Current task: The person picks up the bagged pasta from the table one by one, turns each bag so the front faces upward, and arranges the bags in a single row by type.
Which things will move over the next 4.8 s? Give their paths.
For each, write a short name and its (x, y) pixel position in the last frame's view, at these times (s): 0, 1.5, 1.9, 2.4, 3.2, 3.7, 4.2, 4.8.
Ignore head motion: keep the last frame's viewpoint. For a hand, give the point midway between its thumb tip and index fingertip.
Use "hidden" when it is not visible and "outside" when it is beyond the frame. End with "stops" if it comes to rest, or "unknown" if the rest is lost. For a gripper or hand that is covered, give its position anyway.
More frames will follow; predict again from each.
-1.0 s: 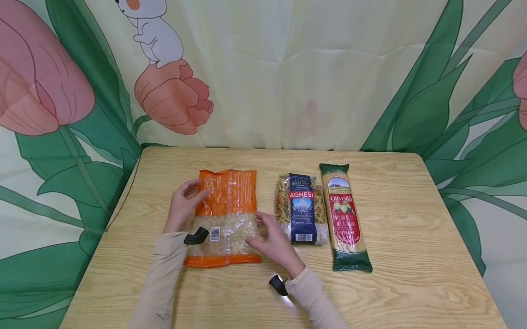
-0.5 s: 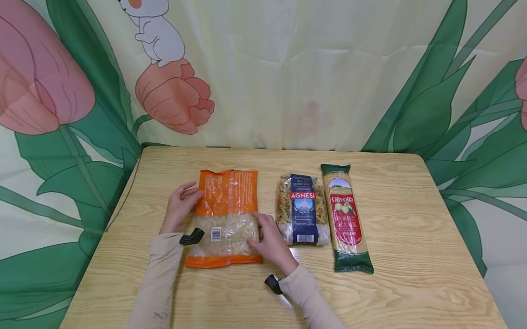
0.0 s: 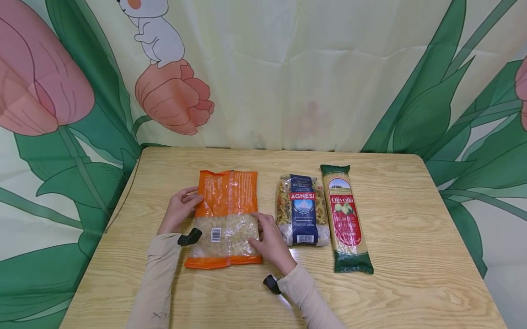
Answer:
orange and clear Pastatime pasta bag: (226, 218) (219, 217) (218, 210) (220, 206) (224, 204) (222, 203) (221, 202) (227, 198)
left hand: (201, 192) (199, 178) (197, 174) (202, 171) (208, 177) (197, 185) (201, 181) (207, 185)
right hand: (253, 227) (249, 226) (241, 233) (240, 237) (242, 237) (242, 236) (243, 237) (250, 229)

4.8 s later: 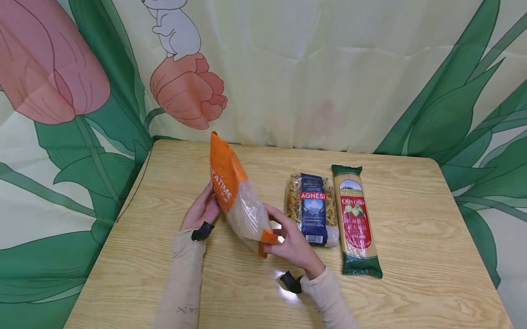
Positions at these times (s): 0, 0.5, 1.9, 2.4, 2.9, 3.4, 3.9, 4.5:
orange and clear Pastatime pasta bag: (238, 195) (237, 189) (246, 191) (244, 196) (240, 199) (238, 201) (240, 210) hidden
left hand: (218, 181) (217, 174) (208, 169) (209, 167) (207, 163) (208, 165) (215, 170) unknown
right hand: (259, 227) (267, 220) (285, 211) (282, 217) (274, 227) (270, 230) (267, 236) unknown

